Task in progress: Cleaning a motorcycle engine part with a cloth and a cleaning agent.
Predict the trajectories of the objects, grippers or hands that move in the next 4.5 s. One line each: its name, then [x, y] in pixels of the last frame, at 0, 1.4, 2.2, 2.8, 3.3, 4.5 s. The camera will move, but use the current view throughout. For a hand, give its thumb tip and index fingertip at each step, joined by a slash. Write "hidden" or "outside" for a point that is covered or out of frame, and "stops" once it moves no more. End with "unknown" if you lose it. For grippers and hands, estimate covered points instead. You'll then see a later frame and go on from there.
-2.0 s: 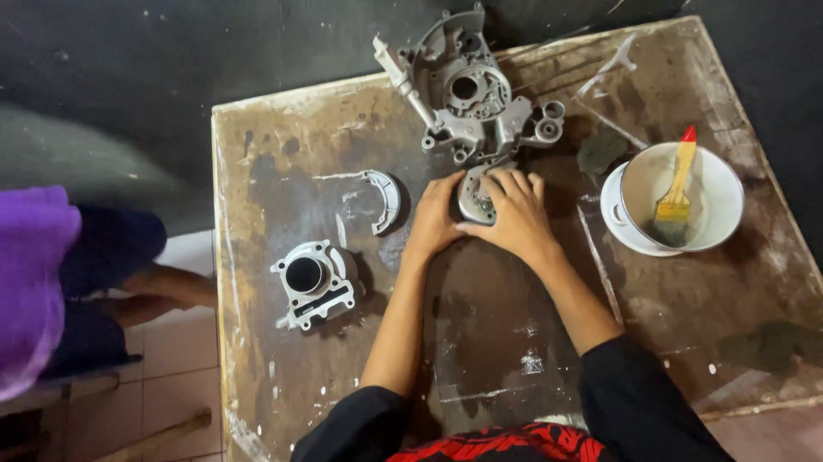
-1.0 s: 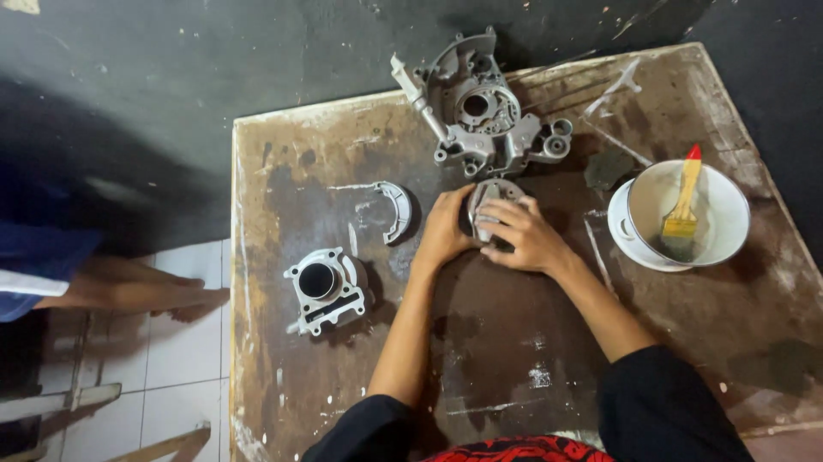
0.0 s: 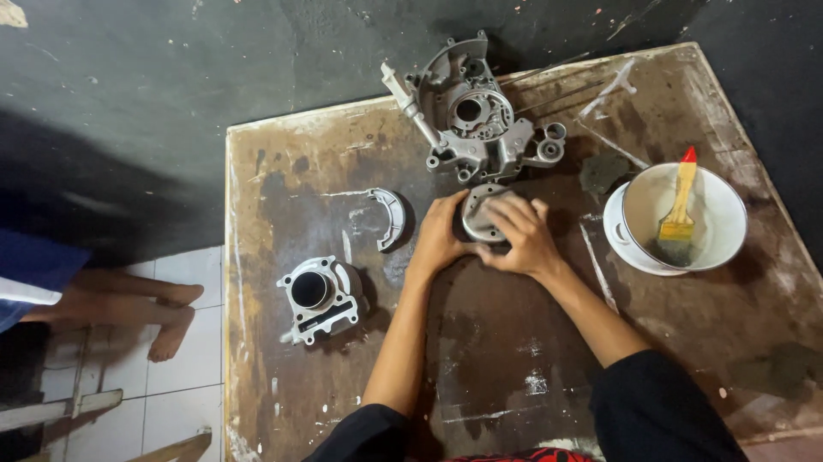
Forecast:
right hand: [477, 247]/[484, 210] [477, 231]/[487, 203] [469, 263]/[476, 227] [471, 250]/[478, 222] [473, 248]/[481, 217] [479, 246]/[483, 221]

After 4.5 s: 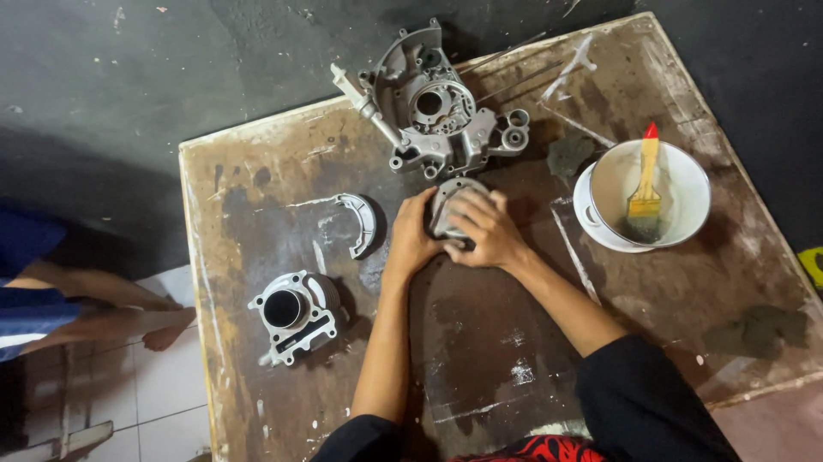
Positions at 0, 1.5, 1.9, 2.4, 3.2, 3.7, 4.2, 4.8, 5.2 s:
small grey cloth: [458, 212] [468, 202] [459, 209] [462, 208] [489, 207] [487, 204] [497, 209] [490, 204] [472, 206]
left hand: [450, 234]/[433, 187] [455, 240]/[433, 185] [450, 234]/[432, 185] [455, 238]/[427, 182] stops
right hand: [448, 243]/[449, 217] [452, 233]/[453, 208] [449, 237]/[447, 212] [451, 235]/[452, 203] [455, 232]/[477, 195] [447, 227]/[481, 192] [459, 232]/[482, 204] [468, 229]/[484, 195] [459, 239]/[463, 215]

